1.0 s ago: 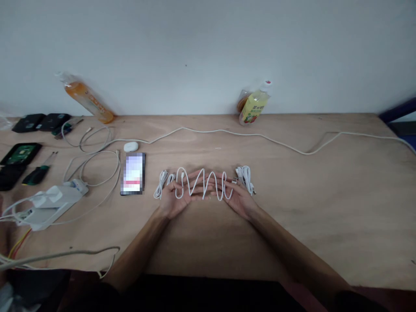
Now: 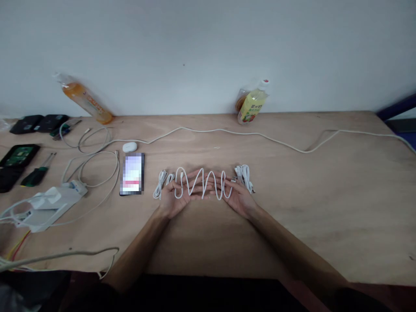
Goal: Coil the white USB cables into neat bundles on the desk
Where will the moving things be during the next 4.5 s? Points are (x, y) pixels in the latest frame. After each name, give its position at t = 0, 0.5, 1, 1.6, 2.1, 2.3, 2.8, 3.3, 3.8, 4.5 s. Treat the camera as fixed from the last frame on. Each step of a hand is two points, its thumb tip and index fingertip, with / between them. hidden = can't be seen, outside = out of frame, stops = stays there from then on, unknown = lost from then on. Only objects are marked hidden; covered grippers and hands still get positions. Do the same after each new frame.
left hand: (182, 188)/(200, 167) (183, 187)/(201, 166) (182, 187)/(201, 167) (183, 188)/(202, 168) (182, 188)/(202, 167) (183, 187)/(202, 167) (183, 188)/(202, 167) (184, 188)/(203, 168) (193, 192)/(206, 169) (202, 197)/(208, 181)
right hand: (220, 180)/(213, 175) (220, 181)/(214, 177) (220, 181)/(215, 175) (220, 180)/(215, 176) (220, 181)/(214, 175) (220, 180)/(214, 176) (219, 180)/(214, 175) (220, 181)/(213, 176) (219, 182)/(212, 176) (208, 185)/(202, 179)

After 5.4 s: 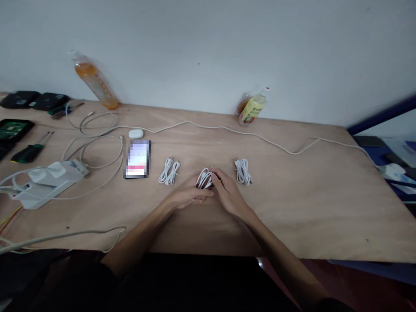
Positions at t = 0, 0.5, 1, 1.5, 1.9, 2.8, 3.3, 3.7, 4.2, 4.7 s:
white USB cable: (205, 179) (208, 186) (210, 191) (215, 189) (223, 185) (212, 182) (213, 181) (213, 180) (214, 181) (214, 183)
left hand: (219, 197)/(211, 186) (209, 203)/(218, 183) (215, 197)/(220, 186) (210, 193)/(211, 192) (221, 187)/(222, 193) (213, 184)/(215, 186) (211, 178)/(215, 187) (210, 180)/(212, 180) (215, 181)/(212, 179) (215, 183)/(213, 187)
right hand: (210, 175)/(202, 174) (200, 185)/(201, 184) (209, 178)/(209, 191) (212, 175)/(211, 190) (218, 173)/(221, 192) (214, 169)/(221, 190) (212, 168)/(213, 186) (211, 165)/(215, 186) (211, 166)/(219, 187) (213, 171)/(215, 186)

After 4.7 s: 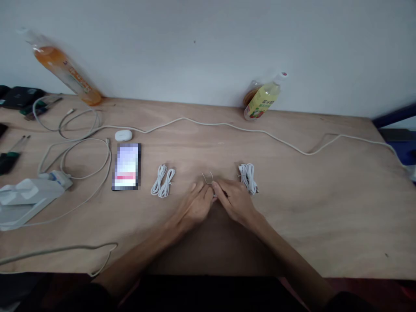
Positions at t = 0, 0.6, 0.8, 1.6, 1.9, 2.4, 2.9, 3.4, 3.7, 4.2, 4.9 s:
white USB cable: (214, 195) (215, 196) (214, 197) (210, 203) (211, 207) (208, 183) (192, 171) (193, 172) (200, 177) (203, 179) (203, 179)
white twist tie: (207, 178) (207, 178) (207, 178) (207, 178) (207, 178) (207, 178) (207, 178) (207, 179) (203, 188) (203, 183) (201, 183)
left hand: (216, 195)/(213, 197) (215, 197)/(214, 196) (216, 198)/(215, 199) (222, 196)/(213, 211) (225, 202)/(211, 211) (211, 184)/(202, 196) (195, 171)/(192, 184) (197, 174)/(193, 185) (203, 178)/(198, 188) (207, 182)/(204, 190) (204, 181)/(202, 191)
right hand: (212, 183)/(215, 198) (213, 181)/(216, 200) (212, 185)/(214, 199) (208, 188)/(212, 199) (209, 193)/(215, 202) (225, 172)/(215, 173) (215, 181)/(207, 180) (211, 180)/(207, 183) (207, 187)/(203, 191) (208, 183)/(203, 185) (205, 186)/(199, 187)

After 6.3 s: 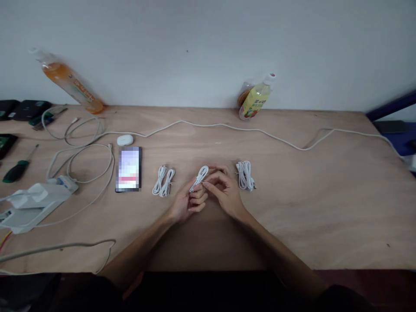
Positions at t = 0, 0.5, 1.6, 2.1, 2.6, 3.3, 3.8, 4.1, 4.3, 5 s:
white USB cable: (200, 179) (201, 179) (205, 183) (205, 185) (204, 183) (210, 188) (206, 182) (205, 181) (204, 179) (208, 179)
left hand: (203, 177)/(192, 191) (204, 181)/(193, 193) (204, 178)/(197, 195) (206, 180)/(198, 178) (208, 182)/(208, 181) (202, 187)/(212, 183) (205, 178)/(206, 185) (208, 180)/(208, 183) (207, 179)/(208, 179) (207, 183)/(210, 175)

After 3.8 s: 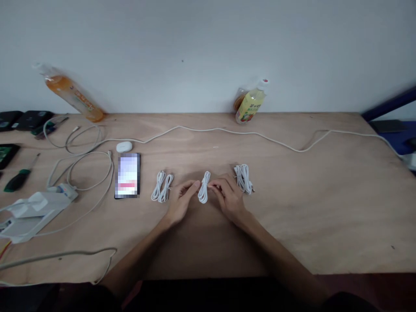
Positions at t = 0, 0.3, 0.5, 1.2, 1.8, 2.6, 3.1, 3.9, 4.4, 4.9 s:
white USB cable: (204, 187) (203, 186) (203, 183) (206, 184) (201, 183) (206, 187) (204, 186) (195, 185) (200, 186) (218, 178)
white twist tie: (205, 185) (204, 185) (203, 184) (203, 183) (202, 183) (206, 187) (202, 186) (195, 185) (200, 187) (217, 180)
left hand: (203, 182)/(204, 190) (206, 184)/(207, 187) (205, 184)/(207, 184) (205, 188)/(208, 180) (205, 184)/(203, 181) (209, 189)/(213, 188) (205, 189)/(214, 195) (194, 177)/(198, 180) (200, 180)/(205, 183) (200, 181)/(205, 178)
right hand: (210, 185)/(205, 189) (208, 186)/(204, 190) (209, 185)/(204, 188) (205, 185)/(205, 189) (206, 185)/(204, 186) (206, 190)/(211, 186) (200, 190)/(209, 184) (200, 192)/(207, 191) (200, 194)/(206, 189) (216, 184)/(217, 180)

